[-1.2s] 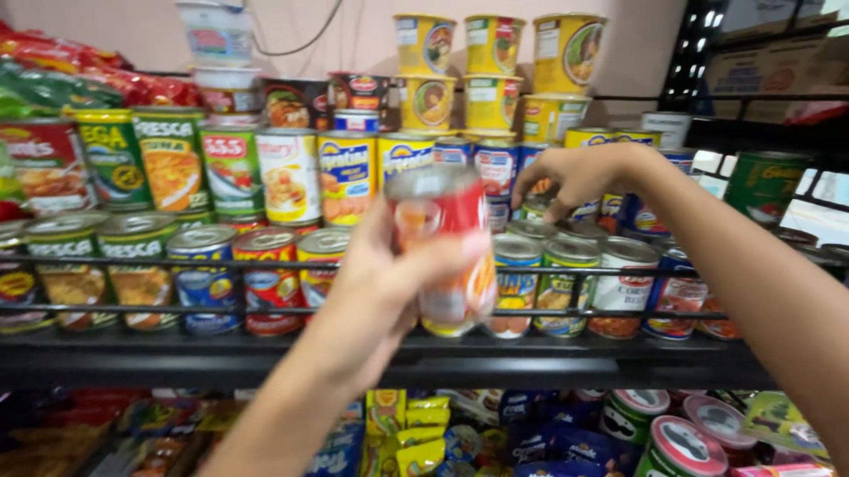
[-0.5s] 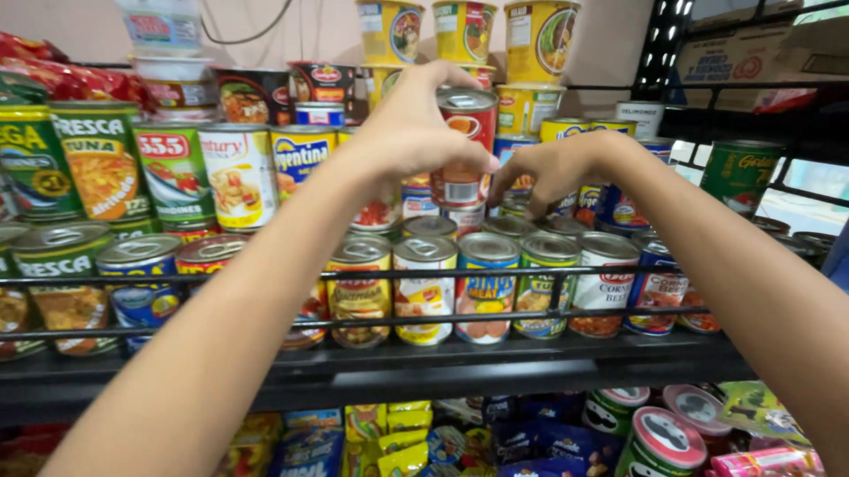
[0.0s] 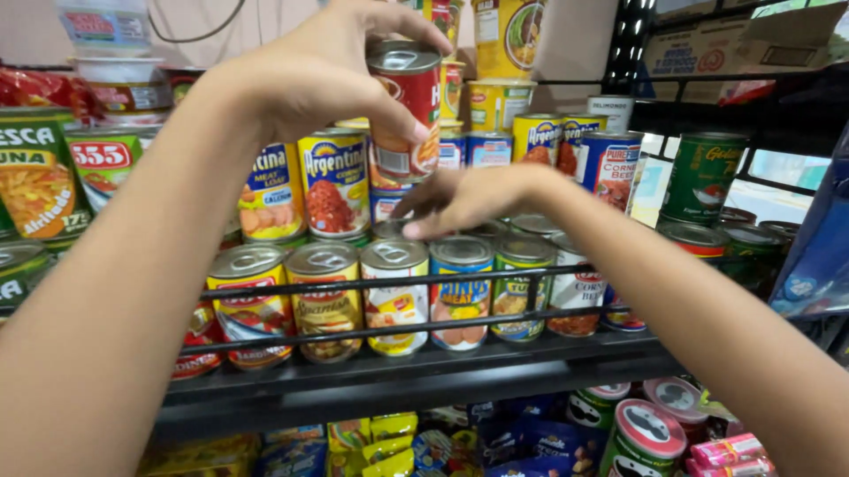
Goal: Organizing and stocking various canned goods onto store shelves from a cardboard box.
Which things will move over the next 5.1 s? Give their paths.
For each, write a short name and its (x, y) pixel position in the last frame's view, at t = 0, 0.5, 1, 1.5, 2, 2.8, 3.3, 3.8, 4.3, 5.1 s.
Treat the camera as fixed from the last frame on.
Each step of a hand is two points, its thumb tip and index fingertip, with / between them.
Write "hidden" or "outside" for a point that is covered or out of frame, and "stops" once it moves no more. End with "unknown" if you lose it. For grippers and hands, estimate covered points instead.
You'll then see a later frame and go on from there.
red Hunt's pork and beans can: (403, 117) (393, 130) (418, 183) (402, 184) (401, 183) (386, 190) (386, 190) hidden hidden hidden
left hand: (414, 144)/(453, 57) (408, 151)/(441, 74) (407, 175)/(449, 125) (415, 176)/(436, 130) (408, 177)/(431, 130) (446, 111)/(417, 98) (456, 245)/(432, 246) outside unknown
right hand: (407, 229)/(397, 209) (424, 213)/(407, 194) (412, 220)/(416, 186) (412, 225)/(400, 186) (411, 235)/(398, 186) (423, 225)/(427, 183) (497, 218)/(515, 196) outside unknown

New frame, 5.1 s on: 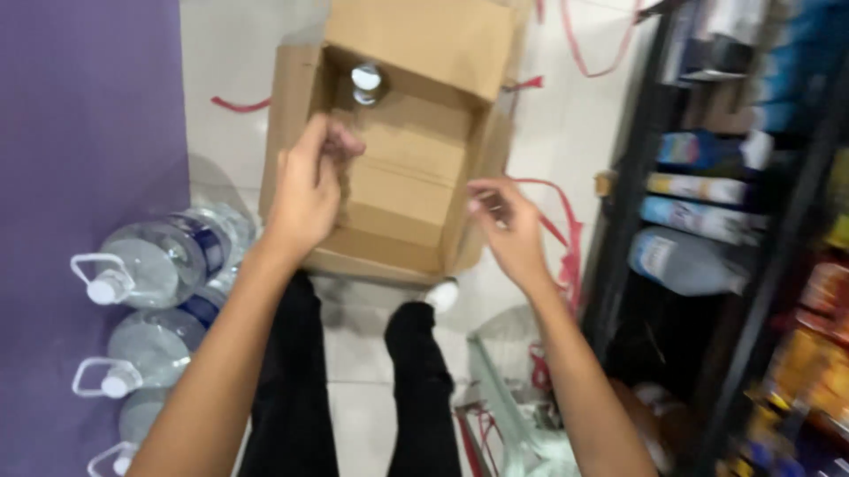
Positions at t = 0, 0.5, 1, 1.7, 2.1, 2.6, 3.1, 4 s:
white and yellow Century tuna can: hidden (386, 159) (398, 173) (342, 177) (312, 206) (382, 396) outside hidden
yellow-orange labeled can: hidden hidden (364, 148) (378, 167) (403, 199) (501, 436) hidden hidden
left hand: (324, 160)/(350, 141) (332, 157)/(337, 133) (350, 172)/(354, 151) (332, 135)/(374, 170) (302, 170)/(338, 196) (377, 323)/(445, 368) unknown
right hand: (473, 209)/(471, 193) (402, 174)/(394, 150) (405, 177)/(414, 162) (370, 197)/(368, 185) (431, 212)/(431, 204) (571, 390)/(536, 384) unknown

